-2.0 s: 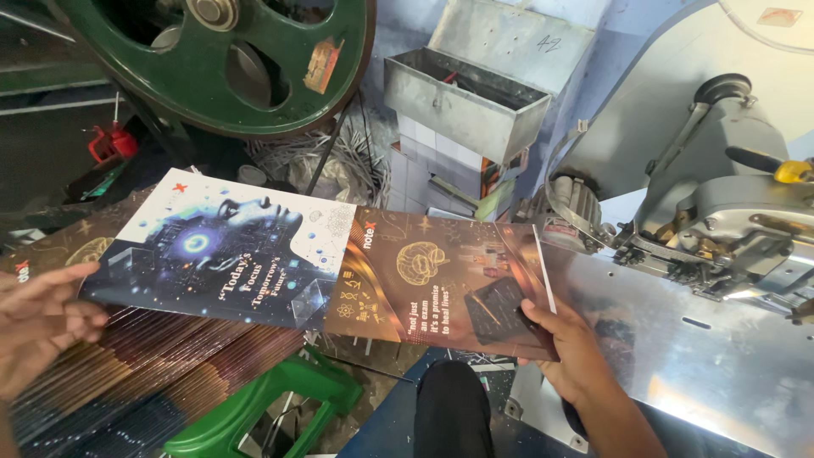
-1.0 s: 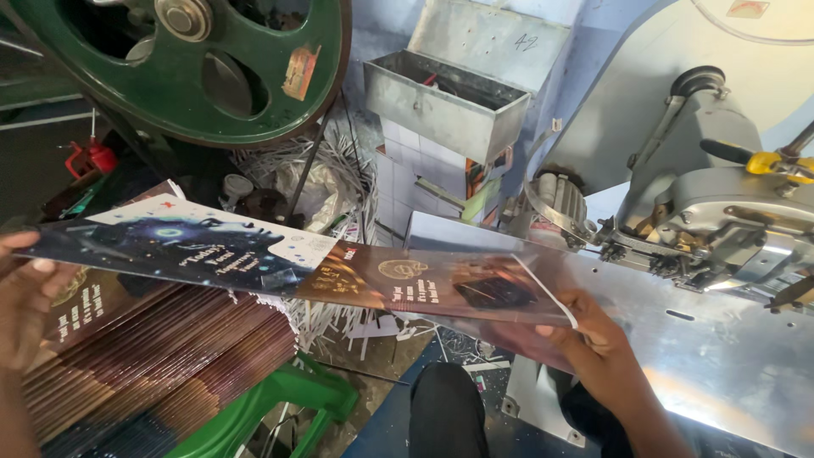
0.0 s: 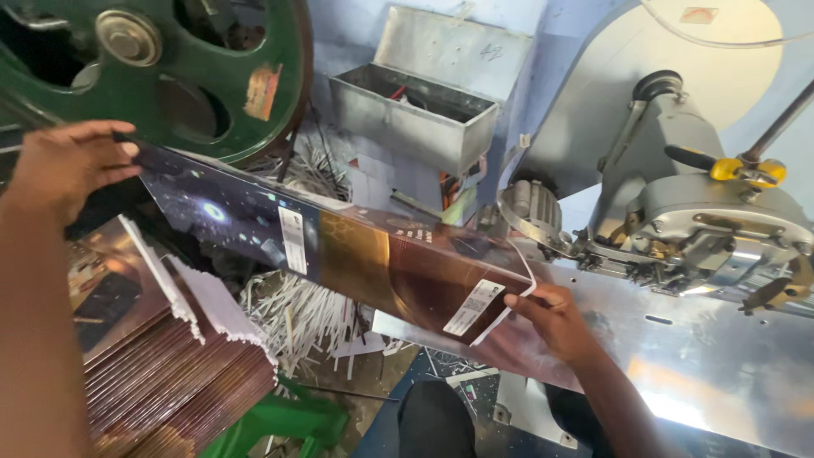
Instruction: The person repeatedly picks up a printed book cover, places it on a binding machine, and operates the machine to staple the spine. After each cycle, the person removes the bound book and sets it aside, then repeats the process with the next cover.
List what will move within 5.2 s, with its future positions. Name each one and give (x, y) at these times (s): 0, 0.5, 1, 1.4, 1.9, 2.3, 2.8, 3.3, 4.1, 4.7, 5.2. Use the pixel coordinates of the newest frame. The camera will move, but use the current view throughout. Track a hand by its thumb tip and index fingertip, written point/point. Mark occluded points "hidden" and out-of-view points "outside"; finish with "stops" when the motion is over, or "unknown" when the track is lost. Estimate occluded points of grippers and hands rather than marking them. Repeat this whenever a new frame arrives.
long blue and brown printed booklet: (324, 244) (379, 272) (429, 296) (448, 299) (477, 311) (493, 316) (491, 317) (510, 321) (551, 332) (583, 343) (605, 346)
left hand: (125, 150)/(126, 135) (233, 183)/(233, 171) (305, 214)/(306, 202) (322, 223)/(325, 209) (346, 232)/(350, 218) (358, 237)/(361, 224) (355, 238)/(358, 223) (374, 242)/(373, 230) (408, 251)/(404, 233) (436, 259)/(432, 239) (452, 262)/(447, 240)
right hand: (509, 302)/(501, 303) (544, 297)/(536, 282) (597, 297)/(611, 317) (625, 299)/(636, 318) (663, 315)/(684, 340) (683, 323)/(692, 291) (682, 327)/(692, 294) (702, 329)/(716, 305) (756, 341)/(765, 307) (794, 351)/(805, 320) outside

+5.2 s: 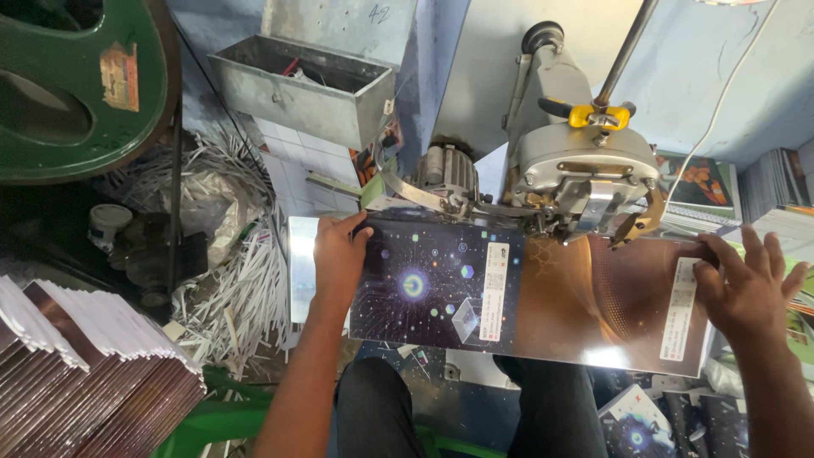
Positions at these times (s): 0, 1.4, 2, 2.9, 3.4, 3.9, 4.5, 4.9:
long blue and brown printed booklet: (521, 293) (577, 299) (620, 306) (651, 314) (698, 314) (711, 315) (711, 319) (743, 332)
left hand: (370, 233)/(362, 211) (420, 260)/(417, 237) (461, 265)/(462, 242) (480, 264)/(484, 245) (515, 276)/(524, 250) (524, 274)/(533, 251) (533, 279)/(540, 253) (540, 285)/(533, 245)
right hand: (699, 270)/(706, 244) (611, 259)/(627, 239) (600, 264)/(612, 247) (589, 261)/(597, 233) (584, 271)/(592, 236) (593, 273)/(597, 239) (701, 307)/(676, 235) (750, 315)/(742, 268)

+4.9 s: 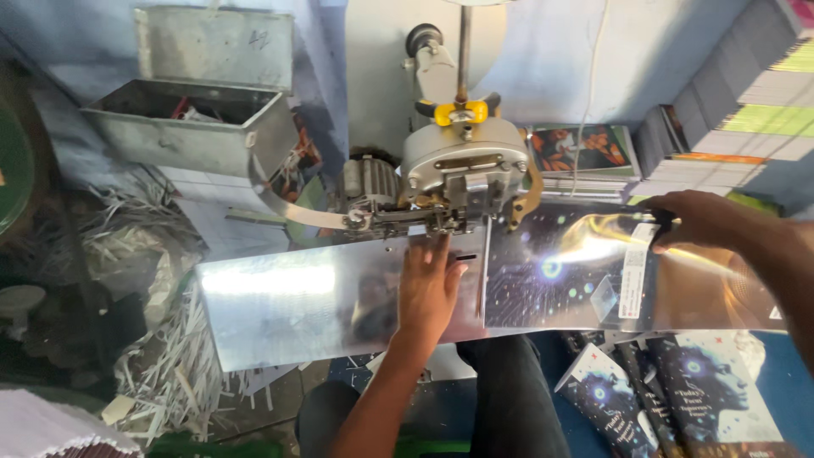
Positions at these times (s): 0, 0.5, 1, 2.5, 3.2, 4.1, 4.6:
long blue and brown printed booklet: (655, 267) (791, 309) outside hidden hidden hidden hidden
left hand: (463, 268)/(447, 231) (459, 270)/(443, 232) (456, 272)/(441, 234) (453, 272)/(440, 234) (404, 290)/(396, 285) (192, 367)/(163, 326) outside
right hand: (657, 251)/(644, 210) (810, 329)/(810, 312) outside (688, 272)/(710, 234) (478, 276)/(467, 254) (311, 266)/(307, 233) (313, 266)/(312, 232)

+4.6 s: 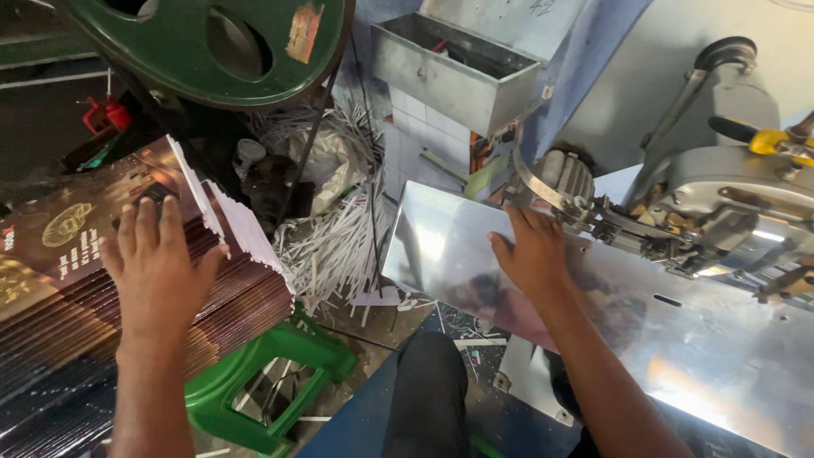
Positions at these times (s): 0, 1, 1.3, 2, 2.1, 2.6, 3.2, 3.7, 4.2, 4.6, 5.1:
long blue and brown printed booklet: (57, 235) (48, 252) (76, 255) (195, 241) (204, 235) (217, 241) (227, 243) (299, 241) (314, 241) (318, 242) (319, 248)
left hand: (224, 250)/(165, 198) (193, 232)/(183, 214) (248, 235)/(238, 218) (388, 255)/(373, 231) (366, 218)/(358, 207) (317, 181)/(292, 169) (326, 182)/(297, 169) (293, 184)/(246, 171) (202, 167)/(150, 164) (164, 166)/(107, 136) (110, 257)/(97, 250)
right hand: (491, 237)/(507, 207) (491, 233)/(506, 203) (440, 221)/(449, 201) (396, 208)/(388, 198) (405, 209)/(396, 197) (413, 220)/(404, 207) (408, 255)/(399, 249) (485, 282)/(475, 278) (498, 284)/(486, 278) (501, 283)/(491, 278) (502, 277)/(490, 270)

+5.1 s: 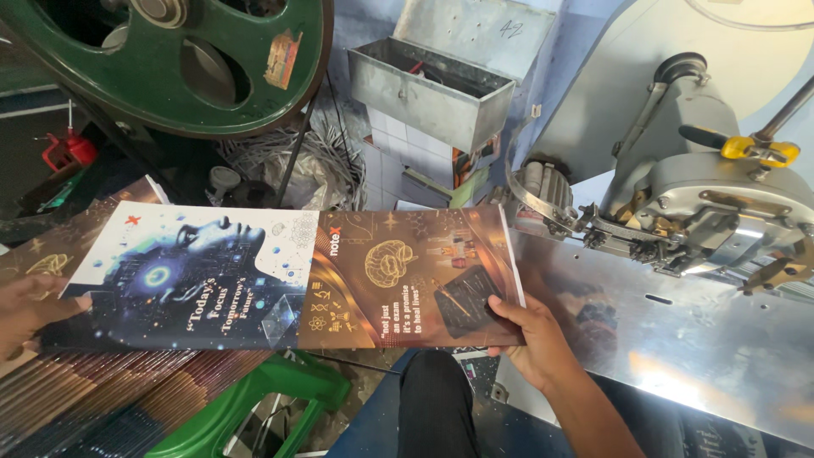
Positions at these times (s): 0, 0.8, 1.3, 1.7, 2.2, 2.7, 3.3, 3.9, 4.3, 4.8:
long blue and brown printed booklet: (309, 279) (297, 274) (315, 261) (321, 230) (353, 232) (412, 259) (469, 283) (492, 289) (496, 290) (507, 297)
left hand: (89, 300)/(75, 292) (95, 289)/(91, 286) (82, 265)/(74, 252) (94, 151)/(85, 137) (194, 140)/(195, 125) (289, 178)/(290, 167) (347, 200)/(348, 191) (367, 208)/(368, 197) (371, 210)/(371, 199) (382, 212)/(377, 200)
right hand: (497, 299)/(484, 292) (524, 333)/(513, 314) (529, 334)/(513, 312) (519, 305)/(506, 293) (527, 261)/(515, 259) (575, 274)/(588, 300) (652, 292)/(662, 315) (680, 307)/(699, 277) (683, 310)/(705, 283) (696, 319)/(718, 290)

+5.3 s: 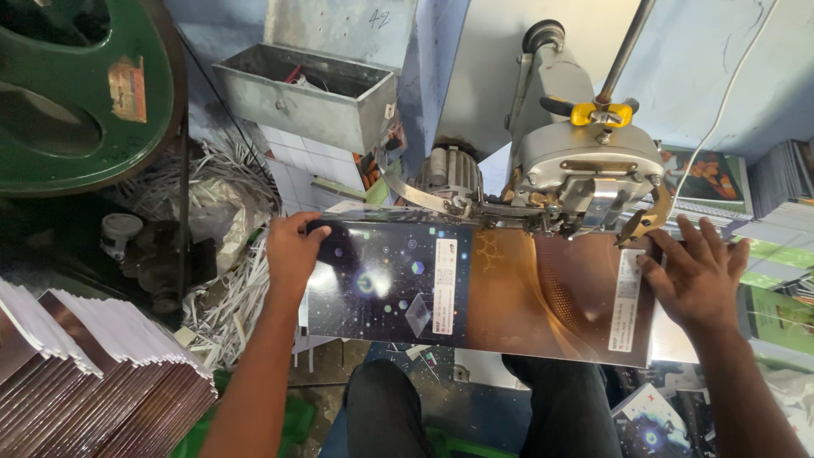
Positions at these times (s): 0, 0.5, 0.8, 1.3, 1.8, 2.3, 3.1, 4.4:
long blue and brown printed booklet: (471, 288) (482, 286) (503, 289) (531, 294) (564, 295) (593, 294) (639, 298) (714, 305)
left hand: (327, 231)/(314, 215) (336, 231)/(323, 212) (355, 233)/(343, 216) (382, 236)/(369, 216) (406, 243)/(396, 233) (430, 257)/(425, 236) (477, 260)/(477, 240) (520, 273)/(534, 243)
right hand: (642, 268)/(656, 235) (655, 266)/(664, 232) (677, 265)/(688, 234) (712, 267)/(723, 239) (619, 257)/(627, 244) (618, 254)/(630, 231) (604, 259)/(608, 244) (590, 267)/(597, 230)

